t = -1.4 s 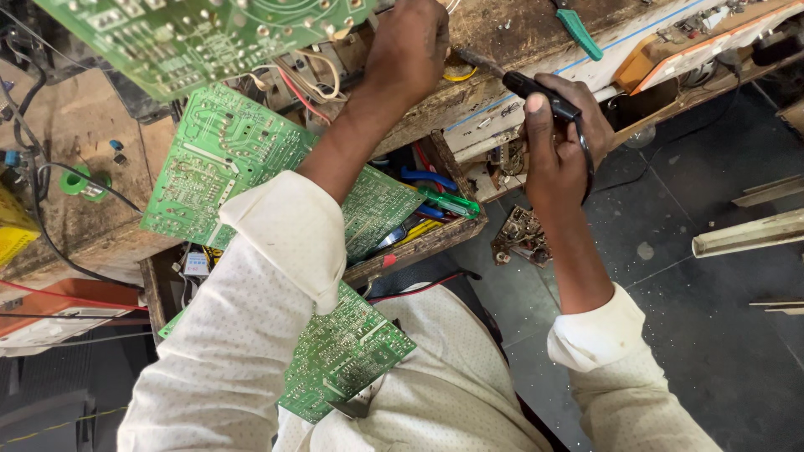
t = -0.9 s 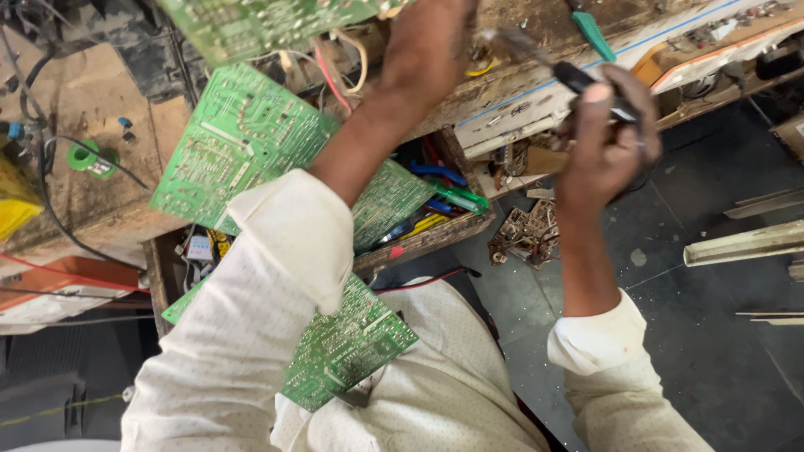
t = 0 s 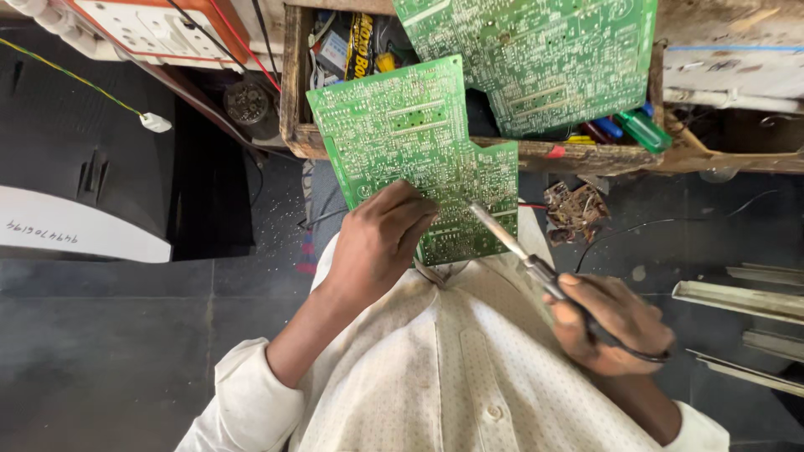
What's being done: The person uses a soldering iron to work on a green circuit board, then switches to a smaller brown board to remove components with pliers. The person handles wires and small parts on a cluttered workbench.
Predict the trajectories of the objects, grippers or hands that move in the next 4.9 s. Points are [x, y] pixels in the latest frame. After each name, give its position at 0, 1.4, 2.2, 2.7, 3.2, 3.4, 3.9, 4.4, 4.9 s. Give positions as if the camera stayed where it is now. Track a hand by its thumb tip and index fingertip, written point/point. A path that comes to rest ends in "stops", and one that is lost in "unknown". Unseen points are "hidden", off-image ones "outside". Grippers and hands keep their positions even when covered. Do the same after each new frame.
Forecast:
black-handled soldering iron: [540, 270] [523, 269] [517, 266] [520, 265] [518, 264] stops
left hand: [431, 218]/[432, 210] [434, 205]/[432, 199] [430, 206]/[431, 197] [431, 204]/[433, 196] [430, 202]/[432, 193] stops
right hand: [563, 304]/[576, 281] [528, 293]/[548, 270] [510, 294]/[533, 267] [519, 290]/[540, 263] [513, 294]/[537, 265] [512, 295]/[536, 264] stops

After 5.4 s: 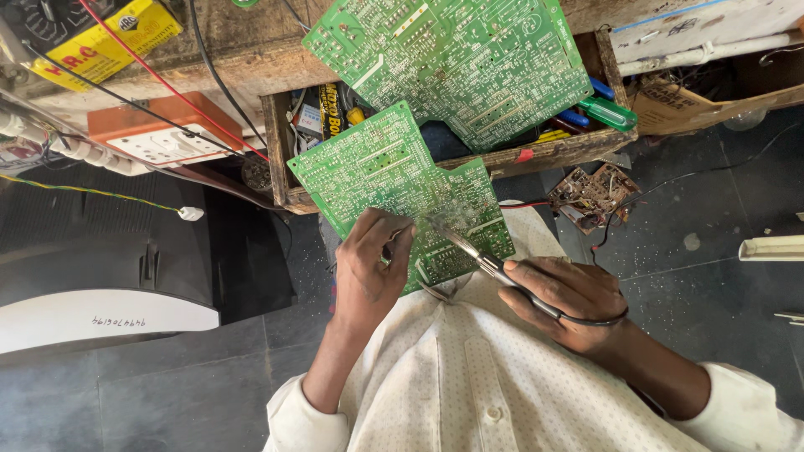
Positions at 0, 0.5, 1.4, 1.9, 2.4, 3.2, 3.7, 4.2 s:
black-handled soldering iron: [496, 270] [499, 270] [499, 267] [521, 265] [497, 155] [493, 143] [489, 146] [494, 159]
small spool of copper desoldering wick: [388, 252] [390, 252] [394, 252] [372, 262] [355, 269] [333, 279] [338, 280] [342, 280]
left hand: [410, 230]/[408, 224] [415, 234]/[409, 226] [416, 233]/[410, 227] [399, 247]/[395, 244] [259, 301]/[256, 300] [357, 266]/[345, 254] [361, 268]/[359, 259] [363, 265]/[361, 255]
right hand: [502, 296]/[512, 265] [504, 297]/[514, 266] [506, 294]/[517, 266] [535, 282]/[547, 256] [567, 223]/[576, 216] [499, 98]/[513, 125] [489, 102]/[506, 129] [494, 106]/[514, 130]

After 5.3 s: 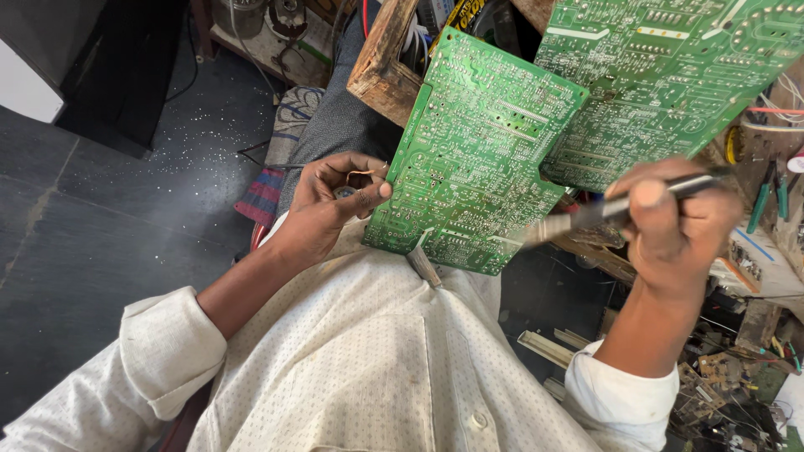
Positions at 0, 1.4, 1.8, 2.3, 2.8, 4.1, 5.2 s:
black-handled soldering iron: [597, 215] [603, 183] [613, 180] [606, 172] [612, 185] [632, 297] [538, 288]
left hand: [385, 191]/[386, 177] [385, 190]/[388, 177] [384, 191]/[386, 175] [386, 190]/[388, 177] [385, 189]/[385, 175] [443, 213]/[441, 208] [457, 194]/[455, 196]
right hand: [642, 189]/[617, 195] [652, 167]/[623, 177] [664, 160]/[639, 172] [654, 149]/[625, 166] [664, 175]/[635, 177] [687, 329]/[678, 301] [538, 304]/[560, 290]

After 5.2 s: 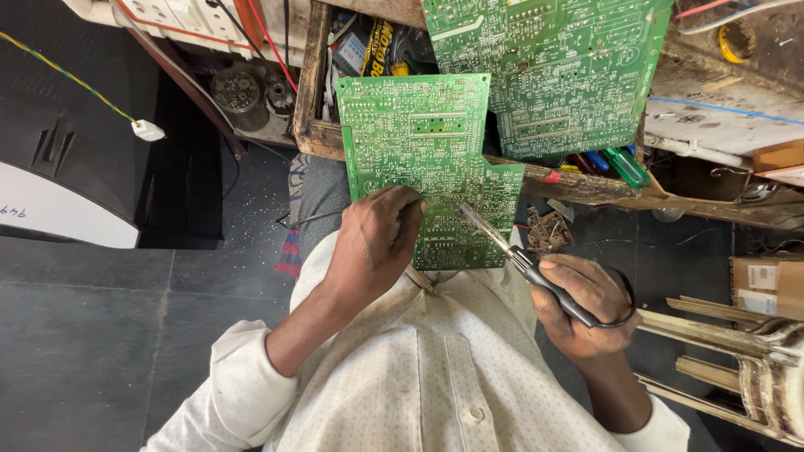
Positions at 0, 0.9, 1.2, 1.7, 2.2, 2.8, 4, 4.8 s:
right hand: [535, 285]/[554, 265] [527, 288]/[545, 267] [526, 286]/[545, 266] [520, 285]/[540, 265] [516, 298]/[520, 279] [524, 285]/[541, 261] [519, 291]/[535, 268] [535, 285]/[547, 271]

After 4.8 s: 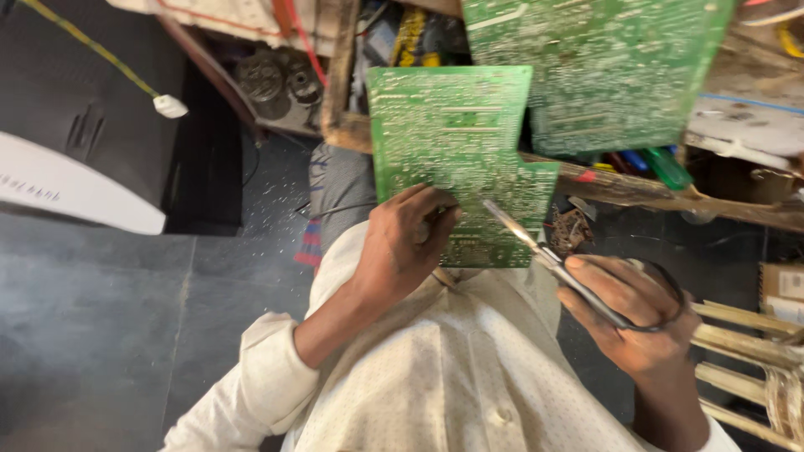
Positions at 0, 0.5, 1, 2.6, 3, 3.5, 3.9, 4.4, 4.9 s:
black-handled soldering iron: [557, 266] [573, 251] [665, 286] [739, 268] [577, 300] [555, 287] [553, 284] stops
small spool of copper desoldering wick: [425, 229] [327, 207] [237, 188] [554, 173] [410, 225] [422, 220] stops
left hand: [457, 209]/[454, 204] [285, 226]/[293, 222] [252, 166]/[246, 162] [596, 189]/[591, 180] [452, 221]/[450, 215] [455, 205]/[452, 208] [452, 205]/[453, 205] stops
right hand: [564, 288]/[578, 275] [584, 272]/[595, 245] [701, 292]/[721, 279] [749, 342]/[753, 323] [598, 334]/[629, 309] [566, 316]/[620, 305] [557, 314]/[667, 327] [555, 301]/[575, 306] [546, 300]/[564, 300]

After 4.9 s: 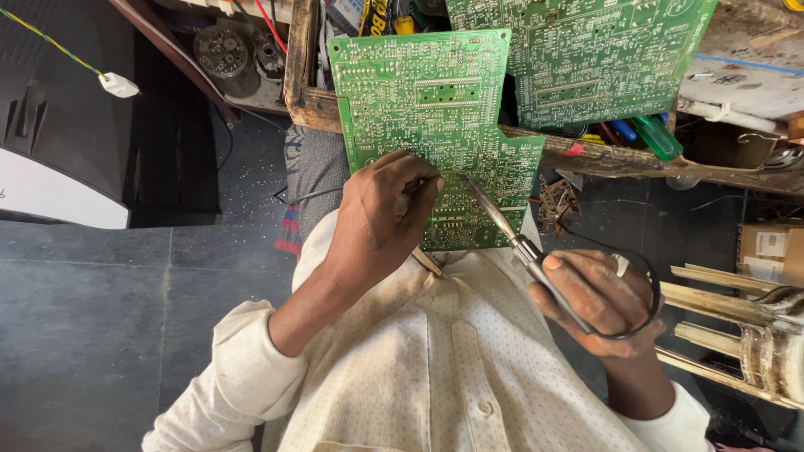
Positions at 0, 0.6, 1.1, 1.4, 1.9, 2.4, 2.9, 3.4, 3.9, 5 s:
black-handled soldering iron: [533, 260] [541, 255] [535, 256] [536, 255] [542, 252] [535, 255] [538, 251] [537, 250] [540, 253] [618, 273]
small spool of copper desoldering wick: [403, 202] [402, 203] [400, 204] [400, 204] [399, 205] [400, 205] [400, 205] [400, 207] [403, 209] [200, 230]
left hand: [435, 180]/[435, 179] [435, 181]/[433, 179] [434, 181]/[430, 176] [433, 181]/[431, 179] [432, 182]/[430, 180] [434, 182]/[432, 179] [434, 183]/[431, 178] [437, 185]/[432, 180] [443, 188]/[439, 181] [240, 210]/[238, 208]
right hand: [531, 277]/[549, 277] [549, 279]/[572, 260] [540, 279]/[564, 264] [540, 277]/[560, 264] [546, 274]/[581, 264] [538, 276]/[556, 265] [542, 273]/[566, 255] [541, 275]/[563, 258] [542, 275]/[566, 255] [644, 300]/[699, 260]

